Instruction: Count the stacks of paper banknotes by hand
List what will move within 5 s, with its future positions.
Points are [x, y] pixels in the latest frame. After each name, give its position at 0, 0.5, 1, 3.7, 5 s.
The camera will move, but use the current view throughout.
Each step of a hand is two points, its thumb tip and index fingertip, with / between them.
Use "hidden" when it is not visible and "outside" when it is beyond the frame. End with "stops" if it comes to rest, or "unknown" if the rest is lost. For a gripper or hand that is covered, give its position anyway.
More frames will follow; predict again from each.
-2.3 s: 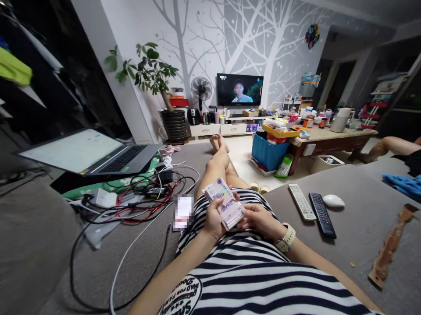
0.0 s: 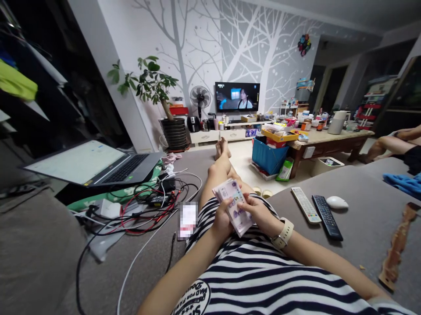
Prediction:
stack of purple banknotes: [234, 207] [247, 190] [249, 200] [238, 201] [240, 200]
left hand: [234, 198]/[241, 186] [241, 191]/[243, 189] [248, 202]/[251, 201] unknown
right hand: [236, 203]/[236, 204] [251, 197]/[248, 195] [252, 197]/[248, 193] [254, 194]/[255, 189] [250, 195]/[253, 202]

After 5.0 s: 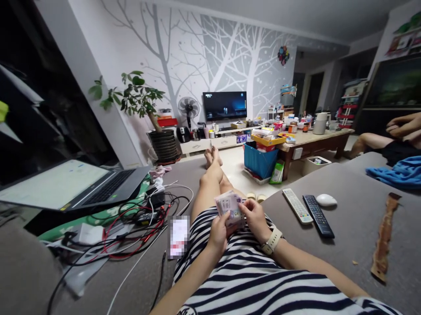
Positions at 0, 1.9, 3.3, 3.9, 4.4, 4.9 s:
right hand: [239, 204]/[242, 210] [286, 261]/[276, 259] [237, 208]/[239, 214] [239, 207]/[239, 216] [238, 206]/[241, 211] [238, 206]/[242, 213]

